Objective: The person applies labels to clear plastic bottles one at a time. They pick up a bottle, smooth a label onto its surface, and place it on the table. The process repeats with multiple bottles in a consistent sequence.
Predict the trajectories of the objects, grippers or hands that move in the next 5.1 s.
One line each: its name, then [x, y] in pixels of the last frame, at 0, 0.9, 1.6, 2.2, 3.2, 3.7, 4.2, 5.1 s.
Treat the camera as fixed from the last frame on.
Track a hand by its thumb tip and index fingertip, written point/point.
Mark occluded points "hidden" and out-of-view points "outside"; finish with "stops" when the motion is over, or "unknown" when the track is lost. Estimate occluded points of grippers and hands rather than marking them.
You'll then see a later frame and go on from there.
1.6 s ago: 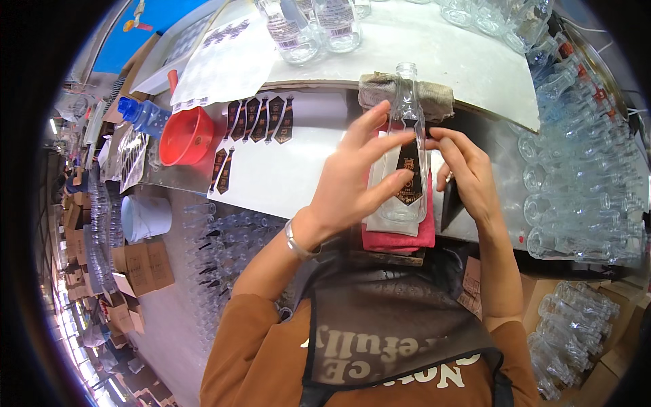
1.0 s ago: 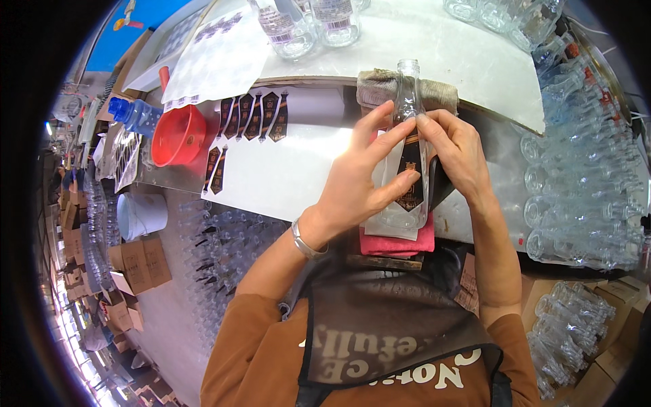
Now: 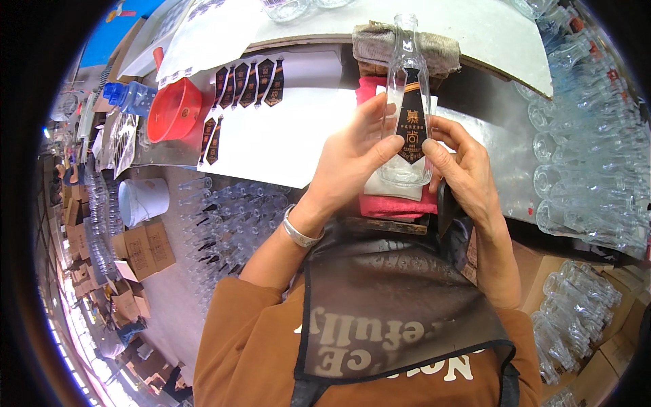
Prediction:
black squeegee card: [446, 207] [442, 208] [443, 68] [433, 37] [448, 130] [467, 82] [390, 169] [429, 76]
left hand: [399, 142]/[383, 97] [410, 117]/[411, 69] [412, 118]/[388, 52] [413, 121]/[376, 45] [400, 50]/[399, 82] [387, 83]/[373, 73] [398, 183]/[376, 106] [389, 181]/[372, 108]
right hand: [426, 147]/[426, 124] [424, 150]/[424, 125] [448, 60]/[441, 36] [434, 30]/[420, 9] [422, 62]/[420, 92] [475, 57]/[463, 45] [420, 184]/[399, 173] [436, 163]/[428, 145]

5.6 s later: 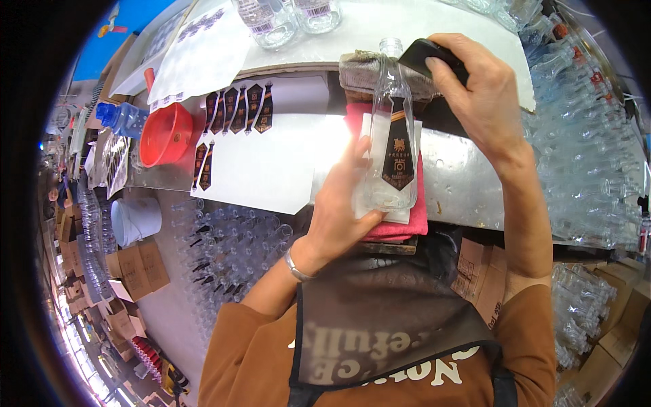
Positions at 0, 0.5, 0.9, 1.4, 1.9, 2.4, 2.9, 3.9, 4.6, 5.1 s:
black squeegee card: [429, 59] [451, 86] [448, 142] [426, 149] [428, 151] [403, 84] [404, 215] hidden hidden hidden
black tie-shaped label: [398, 151] [396, 149] [393, 151] [393, 149] [395, 151] [399, 149] [404, 148] [388, 146] stops
left hand: [375, 206]/[346, 129] [367, 179]/[323, 111] [401, 81]/[380, 104] [381, 76]/[391, 105] [383, 88]/[394, 105] [378, 205]/[340, 127] [389, 204]/[355, 131] [396, 208]/[368, 145] [235, 30]/[217, 30] [232, 60]/[211, 51]
right hand: [422, 83]/[415, 62] [438, 88]/[431, 69] [466, 134]/[450, 117] [400, 89]/[402, 117] [402, 97]/[402, 123] [410, 90]/[392, 73] [414, 220]/[401, 207] [418, 199]/[422, 169] [450, 168]/[454, 149] [446, 188]/[450, 167]

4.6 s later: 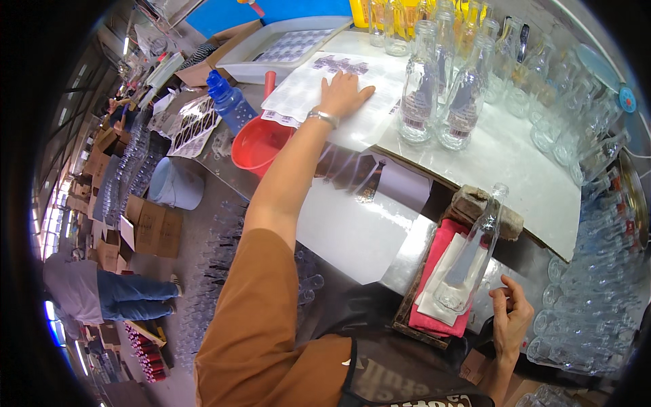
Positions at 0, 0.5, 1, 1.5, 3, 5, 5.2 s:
clear barcode label: hidden hidden hidden hidden [390, 177] [467, 260] [466, 260]
left hand: [372, 91]/[353, 78] [368, 124]/[349, 101] [355, 118]/[341, 94] [273, 134]/[264, 137] [380, 182]/[385, 177] [461, 275]/[478, 243] [462, 276]/[477, 242]
right hand: [496, 292]/[504, 278] [487, 305]/[496, 290] [481, 305]/[489, 290] [485, 304]/[492, 290] [452, 309]/[482, 275] [471, 269]/[478, 248] [476, 267]/[477, 249]

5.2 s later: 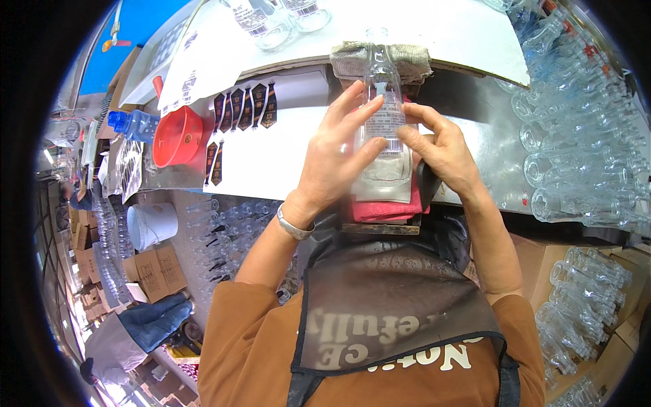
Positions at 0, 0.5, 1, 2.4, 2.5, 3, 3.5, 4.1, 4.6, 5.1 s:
clear bottle: [384, 112] [385, 111] [385, 112] [384, 115] [383, 114] [385, 115] [390, 112] [382, 115] [409, 144] outside
black squeegee card: [427, 183] [443, 126] [426, 91] [396, 91] [401, 87] [430, 64] [411, 55] [428, 71] [454, 141] outside
clear barcode label: [386, 124] [388, 126] [387, 126] [385, 128] [382, 128] [386, 129] [396, 127] [384, 130] [412, 152] outside
left hand: [386, 143]/[381, 98] [387, 146]/[383, 99] [388, 144]/[383, 98] [375, 190]/[340, 113] [373, 191]/[341, 115] [377, 193]/[340, 116] [392, 189]/[334, 112] [363, 123]/[339, 91] [404, 175]/[366, 102] [355, 154]/[330, 104]
right hand: [401, 127]/[402, 111] [458, 110]/[444, 101] [430, 90]/[426, 69] [410, 99]/[404, 83] [419, 122]/[409, 107] [424, 72]/[422, 56] [398, 82]/[395, 71] [439, 68]/[429, 50] [405, 91]/[402, 72] outside

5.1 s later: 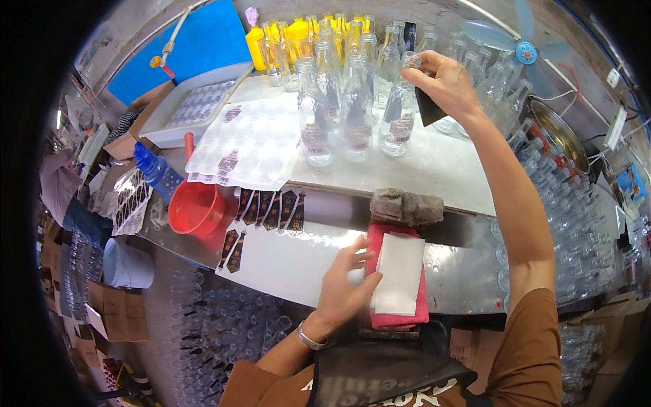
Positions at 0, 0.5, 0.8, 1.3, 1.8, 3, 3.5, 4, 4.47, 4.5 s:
clear bottle: [399, 112] [385, 125] stops
clear bottle: [389, 69] [387, 58] [416, 74] [421, 242] [404, 247] stops
black squeegee card: [429, 107] [411, 55] [432, 94] [457, 206] [423, 323] hidden hidden [432, 304] [426, 311] [426, 311]
black tie-shaped label: [296, 217] [296, 217] [296, 217] [296, 217] [296, 217] [301, 291] [408, 250] [405, 260] stops
left hand: [376, 277]/[362, 235] [373, 265]/[364, 234] [374, 277]/[373, 246] [422, 273]/[399, 208] [404, 279]/[384, 235] [295, 305]/[296, 303] [398, 271]/[408, 265] [402, 258]/[404, 222] stops
right hand: [406, 72]/[411, 67] [383, 29]/[385, 23] [412, 59]/[416, 52] [430, 156]/[423, 153] [410, 291]/[420, 260] [423, 307]/[431, 268] [407, 304]/[423, 266] [418, 262]/[416, 245] [408, 271]/[413, 246] [408, 271]/[414, 246]

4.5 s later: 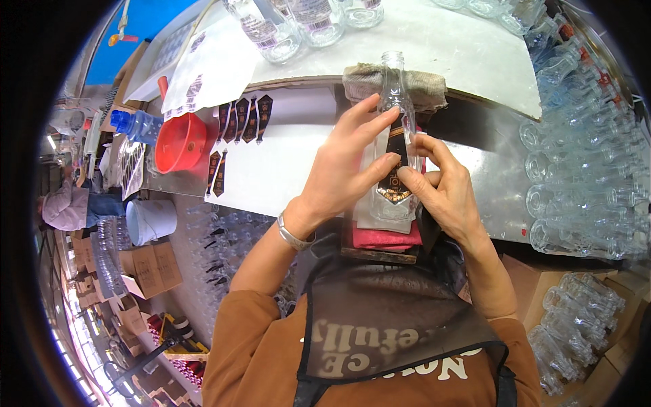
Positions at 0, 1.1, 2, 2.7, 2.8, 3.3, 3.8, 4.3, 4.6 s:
black squeegee card: [428, 230] [434, 232] [471, 177] [435, 119] [431, 106] [412, 79] [415, 183] [449, 161] [436, 166]
left hand: [391, 159]/[395, 111] [390, 180]/[379, 139] [386, 171]/[369, 122] [397, 151]/[395, 102] [398, 152]/[389, 96] [401, 152]/[368, 86] [352, 102]/[360, 103] [404, 94]/[390, 106] [390, 92]/[398, 124]
right hand: [404, 174]/[414, 142] [410, 182]/[415, 150] [486, 131]/[455, 139] [441, 113]/[435, 91] [435, 98]/[429, 76] [419, 72]/[405, 52] [435, 189]/[416, 170] [457, 125]/[439, 125] [406, 103]/[415, 127]

